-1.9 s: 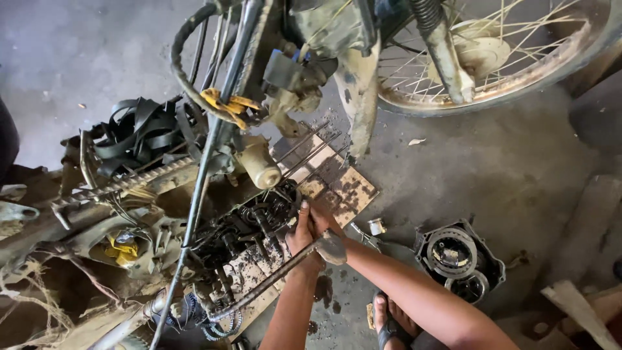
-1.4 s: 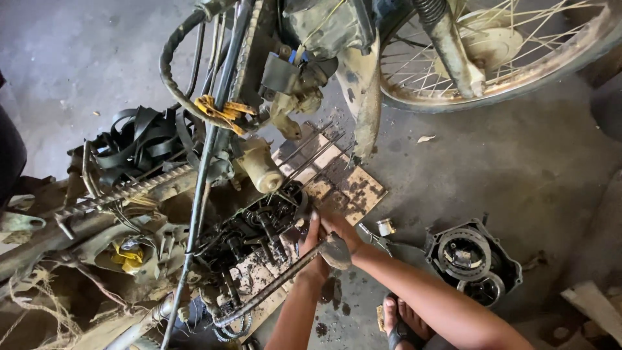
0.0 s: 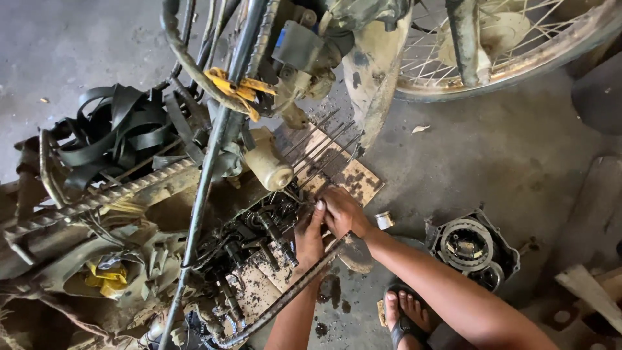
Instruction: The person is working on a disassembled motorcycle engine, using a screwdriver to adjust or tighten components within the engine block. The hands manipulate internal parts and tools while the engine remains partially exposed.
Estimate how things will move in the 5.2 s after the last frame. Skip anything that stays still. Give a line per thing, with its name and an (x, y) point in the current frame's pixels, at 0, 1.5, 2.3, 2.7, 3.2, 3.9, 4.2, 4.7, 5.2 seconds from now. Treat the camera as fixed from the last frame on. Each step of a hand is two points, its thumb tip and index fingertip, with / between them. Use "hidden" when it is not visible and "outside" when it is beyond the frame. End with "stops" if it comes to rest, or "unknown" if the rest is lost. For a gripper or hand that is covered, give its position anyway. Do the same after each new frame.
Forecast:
left hand: (318, 204)/(321, 202) (315, 210)/(320, 210) (314, 199)/(323, 199) (316, 204)/(328, 207) (324, 208)/(328, 207) (312, 207)/(320, 206) (312, 208)/(319, 208) (313, 217)/(320, 217) (307, 226)/(313, 231)
right hand: (323, 207)/(319, 202) (317, 211)/(315, 204) (317, 195)/(316, 195) (319, 201)/(318, 197) (324, 207)/(322, 201) (319, 206)/(318, 201) (317, 204)/(319, 204) (316, 211)/(318, 211) (313, 224)/(312, 221)

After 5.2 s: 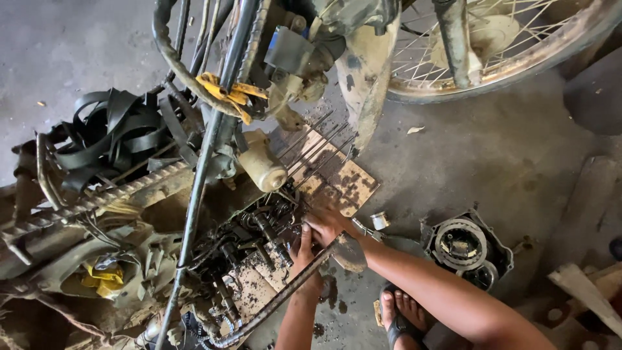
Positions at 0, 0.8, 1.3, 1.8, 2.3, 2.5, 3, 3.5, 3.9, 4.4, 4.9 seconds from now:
blue-handled screwdriver: hidden (347, 216) (311, 193) (309, 186) (309, 183) (309, 181) (307, 180) (305, 181) (302, 182) (299, 186) (300, 187)
left hand: (303, 227)/(309, 232) (326, 249)/(313, 239) (311, 225)/(297, 204) (313, 222)/(298, 195) (311, 223)/(297, 192) (309, 223)/(296, 192) (308, 224)/(291, 189) (306, 226)/(286, 190) (307, 229)/(286, 192) (286, 237)/(286, 192) (290, 230)/(287, 194)
right hand: (309, 225)/(308, 222) (346, 224)/(340, 207) (324, 197)/(305, 179) (320, 188)/(304, 176) (317, 187)/(307, 172) (317, 187)/(307, 168) (312, 188)/(306, 165) (316, 187)/(305, 169) (313, 187)/(304, 167) (310, 185)/(303, 170) (308, 182)/(303, 170)

